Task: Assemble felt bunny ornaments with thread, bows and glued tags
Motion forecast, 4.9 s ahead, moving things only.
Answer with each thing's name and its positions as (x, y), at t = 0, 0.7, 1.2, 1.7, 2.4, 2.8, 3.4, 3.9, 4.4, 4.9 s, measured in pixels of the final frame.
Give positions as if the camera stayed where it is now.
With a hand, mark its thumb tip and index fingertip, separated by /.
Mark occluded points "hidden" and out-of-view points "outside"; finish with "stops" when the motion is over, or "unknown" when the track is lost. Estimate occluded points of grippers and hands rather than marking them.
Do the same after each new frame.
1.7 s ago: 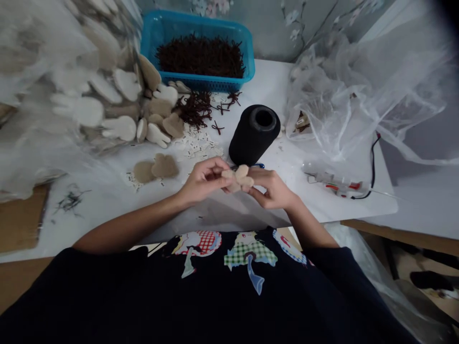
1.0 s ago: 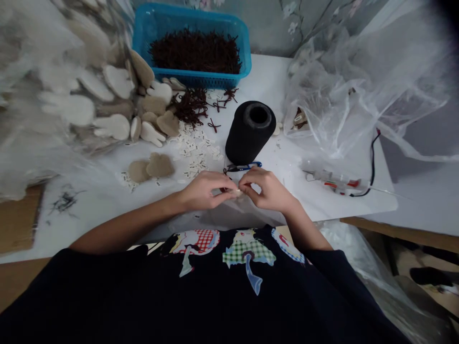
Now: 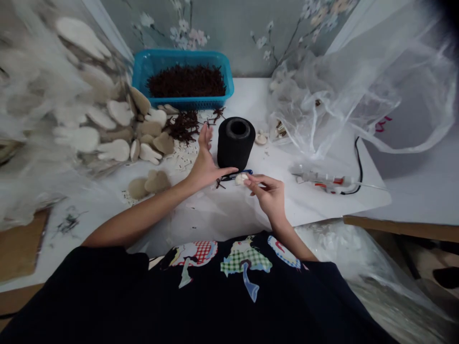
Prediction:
felt bunny piece: (242, 179) (256, 166) stops
felt bunny piece: (157, 182) (148, 187) (210, 202) (217, 197) (213, 196) (222, 192) (245, 182) (246, 179) (200, 147) (235, 145)
left hand: (237, 171)/(208, 126) (156, 189)/(152, 175) (211, 205)/(220, 202) (215, 210)/(223, 208) (217, 202)/(217, 192) (218, 143)/(210, 133) (238, 146)/(238, 142) (209, 149)/(210, 161) (207, 203)/(206, 204) (197, 228)/(195, 236)
right hand: (247, 179)/(245, 179) (230, 191)/(227, 185) (216, 217)/(210, 211) (223, 204)/(218, 202) (225, 198)/(220, 202) (233, 194)/(230, 200) (253, 188)/(252, 191) (256, 185)/(253, 189) (208, 151)/(215, 154) (243, 149)/(247, 150)

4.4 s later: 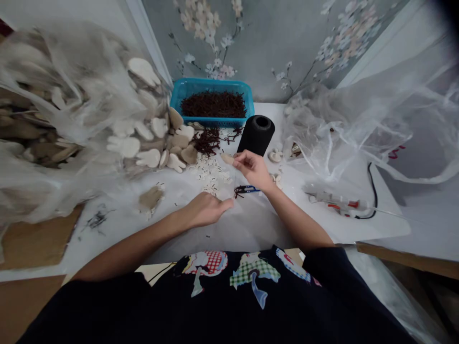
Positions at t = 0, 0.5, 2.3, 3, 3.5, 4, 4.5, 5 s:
felt bunny piece: (229, 159) (259, 159) (267, 178) (274, 175) (265, 179) (267, 180) (269, 179) (230, 200)
left hand: (226, 210)/(225, 211) (224, 231)/(218, 239) (229, 140)/(227, 148) (239, 134)/(237, 134) (219, 134)/(221, 138) (213, 156)/(207, 163) (227, 184)/(225, 192) (228, 216)/(229, 215)
right hand: (233, 163)/(237, 165) (263, 163)/(266, 164) (270, 185)/(270, 187) (274, 182)/(274, 184) (267, 186)/(268, 187) (269, 184)/(270, 186) (272, 185)/(272, 186) (239, 202)/(236, 206)

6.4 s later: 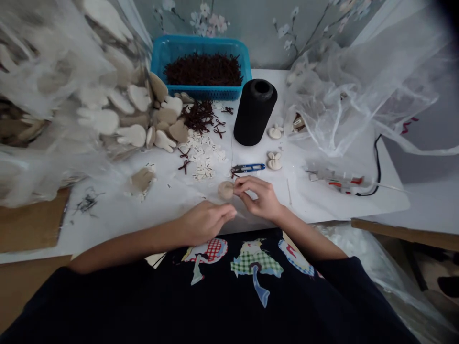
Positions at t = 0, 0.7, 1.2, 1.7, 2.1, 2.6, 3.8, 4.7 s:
felt bunny piece: (227, 190) (229, 186) (236, 188) (241, 190) (238, 188) (235, 187) (238, 169) (236, 190)
left hand: (231, 209)/(227, 220) (227, 202)/(228, 206) (241, 189)/(245, 185) (238, 188)/(230, 189) (232, 182)/(221, 189) (233, 176)/(220, 182) (239, 186)/(226, 187) (236, 180)/(231, 185)
right hand: (238, 192)/(236, 197) (240, 189)/(232, 192) (241, 198)/(237, 202) (248, 186)/(248, 189) (246, 185)/(246, 189) unknown

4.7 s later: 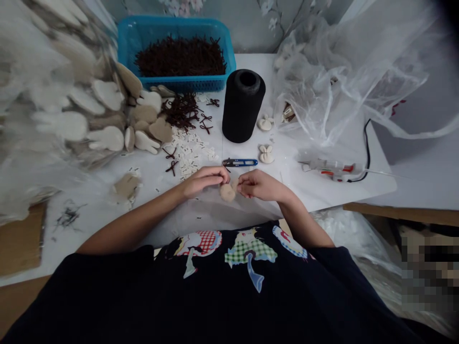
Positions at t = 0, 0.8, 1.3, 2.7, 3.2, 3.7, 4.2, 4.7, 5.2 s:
felt bunny piece: (229, 191) (236, 165) (234, 161) (219, 168) (232, 185) (231, 198) (228, 190) (234, 201) (234, 200)
left hand: (227, 181)/(223, 186) (230, 173)/(210, 178) (205, 119)/(199, 153) (220, 167)/(214, 167) (222, 189)/(225, 188) (216, 207)/(222, 214) (227, 192)/(227, 198) (229, 210)/(233, 216) (220, 211)/(235, 217)
right hand: (238, 192)/(240, 195) (233, 168)/(238, 174) (229, 161)/(236, 168) (231, 180)/(229, 184) (231, 173)/(228, 179) (233, 190)/(230, 198) (239, 190)/(232, 196) (244, 198)/(241, 206) (234, 200)/(231, 197)

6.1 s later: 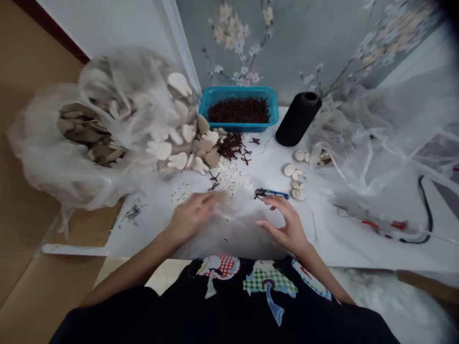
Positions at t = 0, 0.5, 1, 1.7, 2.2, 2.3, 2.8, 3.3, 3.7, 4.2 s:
felt bunny piece: (219, 198) (252, 214) (252, 215) (256, 214) (255, 213) (255, 212) (254, 212) (268, 209) (261, 215) (266, 212)
left hand: (210, 206)/(215, 200) (250, 226)/(253, 226) (245, 225)/(246, 220) (247, 223)/(252, 213) (250, 222)/(253, 217) (248, 222)/(250, 216) (244, 195)/(242, 191) (279, 133)/(277, 125) (273, 131)/(270, 134) (272, 155)/(272, 154)
right hand: (257, 222)/(259, 202) (260, 227)/(255, 223) (257, 220)/(253, 224) (261, 224)/(257, 218) (261, 221)/(258, 219) (261, 221)/(258, 220) (263, 216)/(258, 222) (271, 215)/(264, 220) (265, 217)/(261, 222) (268, 215)/(268, 219)

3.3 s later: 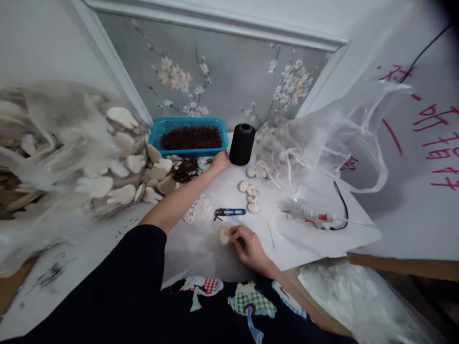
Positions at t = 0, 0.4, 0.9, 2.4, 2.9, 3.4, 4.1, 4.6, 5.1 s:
felt bunny piece: (224, 235) (218, 242) (222, 237) (214, 223) (217, 223) (221, 230) (224, 237) stops
left hand: (234, 159)/(231, 153) (229, 158)/(227, 160) (228, 180)/(229, 179) (214, 243)/(214, 247) (217, 240)/(219, 243) (221, 233)/(217, 245) (229, 227)/(231, 226) (225, 229)/(222, 229) (221, 226)/(215, 233)
right hand: (234, 240)/(227, 246) (228, 243)/(224, 250) (231, 241)/(230, 244) (227, 228)/(228, 235) (229, 227)/(231, 233) (231, 233)/(234, 236) (231, 240)/(228, 243) (232, 234)/(231, 238) (240, 241)/(229, 238)

